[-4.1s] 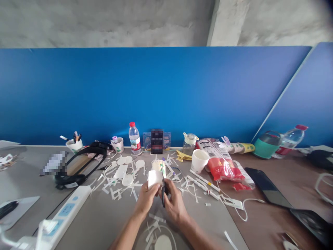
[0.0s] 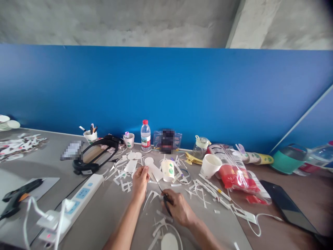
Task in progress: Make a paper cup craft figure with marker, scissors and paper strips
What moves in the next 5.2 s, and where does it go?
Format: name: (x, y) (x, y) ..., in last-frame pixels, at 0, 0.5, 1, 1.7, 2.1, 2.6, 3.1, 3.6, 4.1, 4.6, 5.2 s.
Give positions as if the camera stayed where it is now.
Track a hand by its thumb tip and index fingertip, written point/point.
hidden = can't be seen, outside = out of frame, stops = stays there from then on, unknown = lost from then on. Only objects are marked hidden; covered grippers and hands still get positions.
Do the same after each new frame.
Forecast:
black-handled scissors: (164, 195) (164, 196) (164, 195) (165, 195) (166, 193) (167, 193) (169, 192) (171, 191) stops
white paper piece: (156, 173) (155, 173) (155, 173) (155, 172) (155, 172) (157, 172) (161, 173) (167, 176) (168, 175) (164, 174) (164, 173)
left hand: (148, 166)/(148, 172) (148, 166)/(147, 172) (148, 166)/(148, 172) (150, 166)/(148, 169) (150, 166)/(148, 168) (152, 167)/(150, 170) (157, 170)/(154, 172) (162, 174)/(159, 179) (163, 176)/(159, 181) (163, 176)/(163, 183) (160, 173)/(158, 182)
right hand: (165, 202)/(160, 197) (166, 203)/(161, 199) (166, 203)/(162, 199) (166, 203)/(161, 197) (167, 201)/(162, 195) (167, 201)/(163, 194) (166, 198)/(163, 191) (167, 195)/(166, 193) (170, 196)/(168, 199) (170, 194)/(164, 191) (171, 196)/(164, 191)

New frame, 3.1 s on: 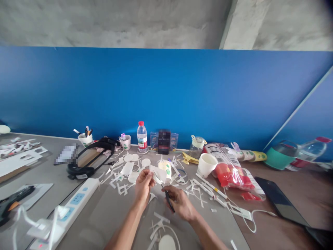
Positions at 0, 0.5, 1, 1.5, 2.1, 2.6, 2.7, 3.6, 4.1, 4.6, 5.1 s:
white paper piece: (158, 174) (163, 177) (165, 177) (161, 176) (161, 174) (160, 173) (160, 174) (159, 173) (157, 175) stops
left hand: (154, 172)/(151, 174) (159, 176)/(156, 180) (160, 178)/(156, 183) (160, 177)/(160, 185) (157, 175)/(154, 184) (158, 175)/(155, 184) (158, 176)/(156, 185) (159, 176)/(160, 182) (159, 176)/(158, 183) (158, 175)/(158, 181) (158, 176)/(159, 180)
right hand: (163, 200)/(161, 193) (164, 197)/(163, 194) (167, 197)/(165, 200) (167, 196)/(161, 192) (167, 197)/(161, 192) (167, 194)/(161, 190) (168, 194)/(162, 192) (167, 193)/(162, 195) (167, 193)/(160, 189) stops

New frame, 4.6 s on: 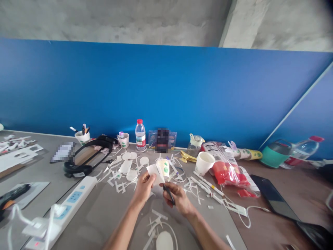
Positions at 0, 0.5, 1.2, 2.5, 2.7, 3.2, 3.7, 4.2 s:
left hand: (156, 173)/(156, 179) (156, 174)/(157, 178) (155, 173)/(156, 177) (156, 176)/(158, 171) (155, 174)/(155, 167) (155, 173)/(154, 168) (155, 172)/(152, 167) (154, 172)/(151, 167)

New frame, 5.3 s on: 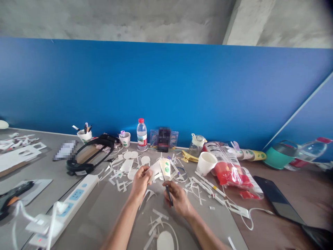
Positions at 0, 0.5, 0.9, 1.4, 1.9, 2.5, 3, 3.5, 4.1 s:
black-handled scissors: (166, 187) (166, 188) (165, 189) (162, 191) (161, 195) stops
white paper piece: (156, 169) (154, 170) (152, 170) (149, 171) (148, 173) (147, 173) (147, 173) stops
left hand: (153, 170)/(151, 171) (151, 170)/(150, 170) (149, 167)/(147, 166) (144, 165)/(139, 161) (142, 164)/(137, 160) (144, 164)/(142, 167) (144, 164)/(142, 167) (143, 164)/(142, 167) (146, 165)/(145, 168)
right hand: (164, 189)/(163, 188) (165, 192)/(163, 188) (165, 195)/(161, 190) (164, 199)/(159, 194) (164, 203)/(158, 199) stops

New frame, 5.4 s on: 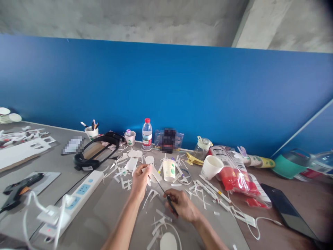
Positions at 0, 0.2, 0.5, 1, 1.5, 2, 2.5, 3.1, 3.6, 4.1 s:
left hand: (151, 165)/(150, 168) (151, 165)/(150, 168) (151, 165)/(150, 168) (155, 166)/(153, 170) (155, 166)/(154, 170) (154, 166)/(153, 169) (152, 166)/(152, 169) (153, 166)/(153, 169) (155, 167)/(156, 171) (154, 166)/(155, 174)

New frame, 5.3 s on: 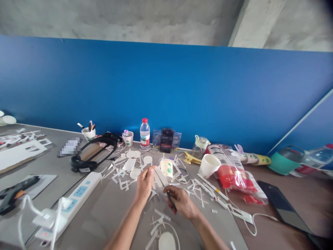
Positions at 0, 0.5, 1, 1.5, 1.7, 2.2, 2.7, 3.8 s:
black-handled scissors: (166, 192) (166, 192) (167, 192) (167, 192) (166, 192) (184, 175) (183, 176) (185, 178)
white paper piece: (159, 177) (159, 177) (159, 178) (155, 178) (146, 171) (152, 169) (155, 170) (160, 174)
left hand: (153, 167)/(156, 168) (153, 168)/(156, 168) (154, 168)/(157, 168) (150, 166)/(152, 166) (142, 163)/(144, 162) (149, 166)/(146, 167) (151, 167)/(149, 169) (158, 170)/(156, 171)
right hand: (165, 198)/(164, 195) (165, 198)/(163, 195) (166, 199)/(163, 195) (165, 197)/(163, 194) (165, 199)/(162, 191) (183, 181)/(186, 170) (184, 182)/(192, 168) (193, 171)/(186, 176)

